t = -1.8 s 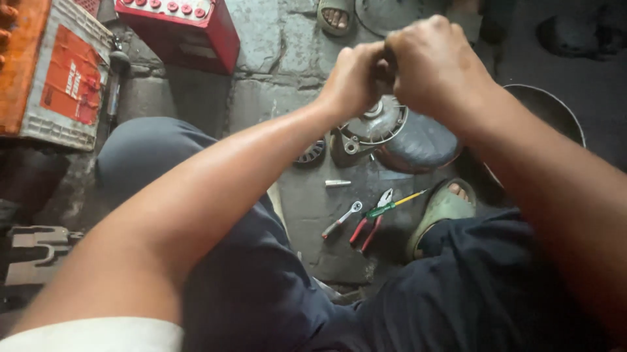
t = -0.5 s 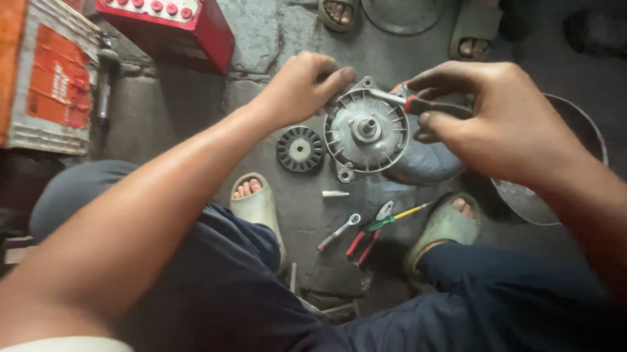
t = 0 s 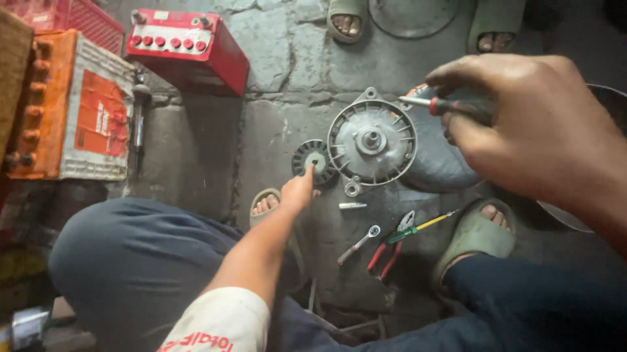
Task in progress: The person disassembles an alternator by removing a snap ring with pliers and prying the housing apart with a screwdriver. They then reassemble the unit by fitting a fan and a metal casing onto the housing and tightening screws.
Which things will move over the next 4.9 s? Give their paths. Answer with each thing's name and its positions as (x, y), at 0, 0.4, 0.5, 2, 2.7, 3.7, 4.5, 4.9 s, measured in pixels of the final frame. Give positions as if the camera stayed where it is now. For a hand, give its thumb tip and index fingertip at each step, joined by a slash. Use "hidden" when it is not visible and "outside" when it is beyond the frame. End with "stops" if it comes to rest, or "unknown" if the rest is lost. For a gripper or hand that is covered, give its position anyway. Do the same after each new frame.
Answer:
red and black handled screwdriver: (443, 106) (447, 112) (449, 112) (468, 112) (422, 132) (439, 95) (444, 91) (414, 122)
round black alternator fan: (315, 162) (309, 164) (308, 168) (379, 142) (375, 151) (385, 151) (386, 151) (380, 155)
left hand: (317, 195)/(310, 168) (314, 192)/(306, 167) (315, 191)/(303, 167) (376, 141)/(344, 93) (367, 112)/(356, 101) (363, 126)/(360, 106) (356, 142)/(360, 106) (369, 111)/(350, 108)
right hand: (455, 117)/(434, 77) (463, 127)/(443, 96) (464, 126)/(446, 95) (487, 117)/(463, 94) (430, 139)/(417, 108) (420, 116)/(422, 92) (423, 106)/(428, 77) (406, 125)/(419, 95)

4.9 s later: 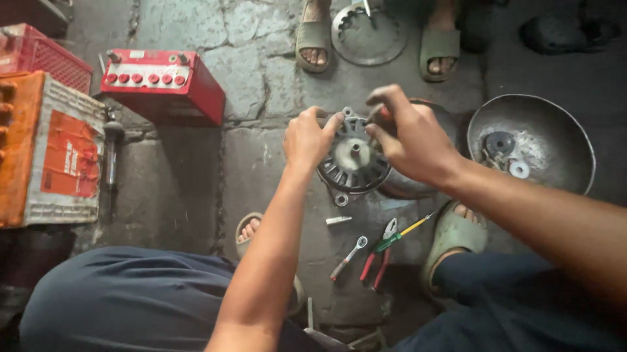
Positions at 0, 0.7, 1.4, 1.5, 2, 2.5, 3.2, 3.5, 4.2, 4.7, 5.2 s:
red and black handled screwdriver: (379, 115) (389, 101) (371, 118) (381, 104) (386, 98) (398, 100) (416, 72) (410, 72) (415, 86) (428, 62) (393, 138)
left hand: (340, 117)/(323, 116) (335, 141)/(335, 105) (332, 129)/(326, 112) (336, 138)/(333, 116) (340, 139)/(342, 116) (344, 121)/(334, 115) (343, 132)/(342, 118) (344, 130)/(341, 117) (353, 135)/(329, 111) (356, 147)/(319, 110) (361, 147)/(308, 109)
right hand: (373, 119)/(381, 93) (373, 118)/(382, 86) (364, 123)/(373, 92) (366, 116)/(376, 89) (375, 109)/(385, 89) (393, 102)/(407, 83) (396, 83)/(416, 63) (394, 81)/(411, 66) (402, 78)/(419, 62) (401, 91)/(405, 90) (393, 128)/(402, 122)

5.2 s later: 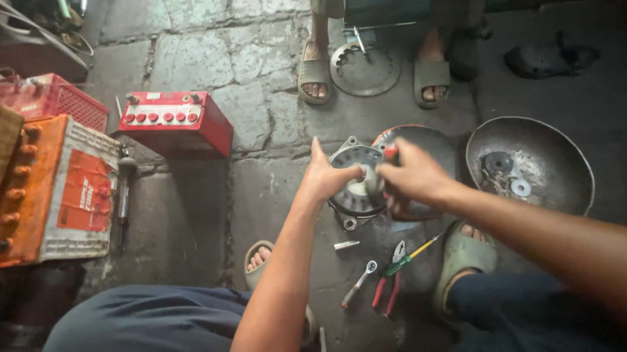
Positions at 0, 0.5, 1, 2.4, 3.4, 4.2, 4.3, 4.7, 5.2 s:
red and black handled screwdriver: (389, 161) (426, 111) (407, 135) (393, 143) (381, 150) (367, 146) (364, 147) (383, 266) (430, 167)
left hand: (360, 172)/(309, 138) (362, 170)/(315, 137) (361, 169)/(320, 137) (359, 170)/(342, 145) stops
right hand: (388, 153)/(396, 147) (389, 128)/(397, 125) (395, 143)/(391, 133) (396, 148)/(388, 135) (385, 158)/(372, 144) (391, 161)/(370, 154) (389, 161)/(364, 156) (411, 191)/(410, 189) (429, 171)/(449, 165)

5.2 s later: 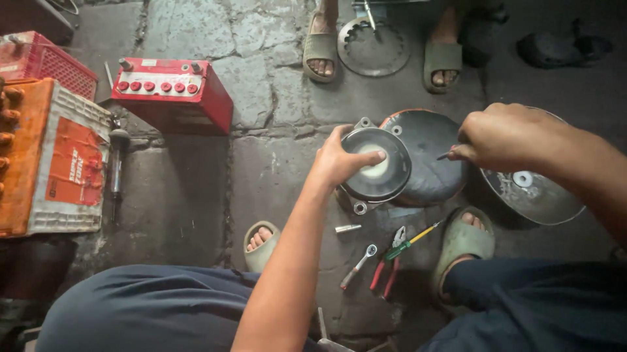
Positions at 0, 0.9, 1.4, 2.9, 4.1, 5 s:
red and black handled screwdriver: (449, 154) (434, 140) (406, 178) (428, 161) (407, 178) (402, 133)
right hand: (449, 158)/(468, 152) (441, 145)/(445, 136) (410, 180)/(409, 166) (429, 166)/(429, 157) (422, 181)/(437, 169) (422, 150)/(404, 140)

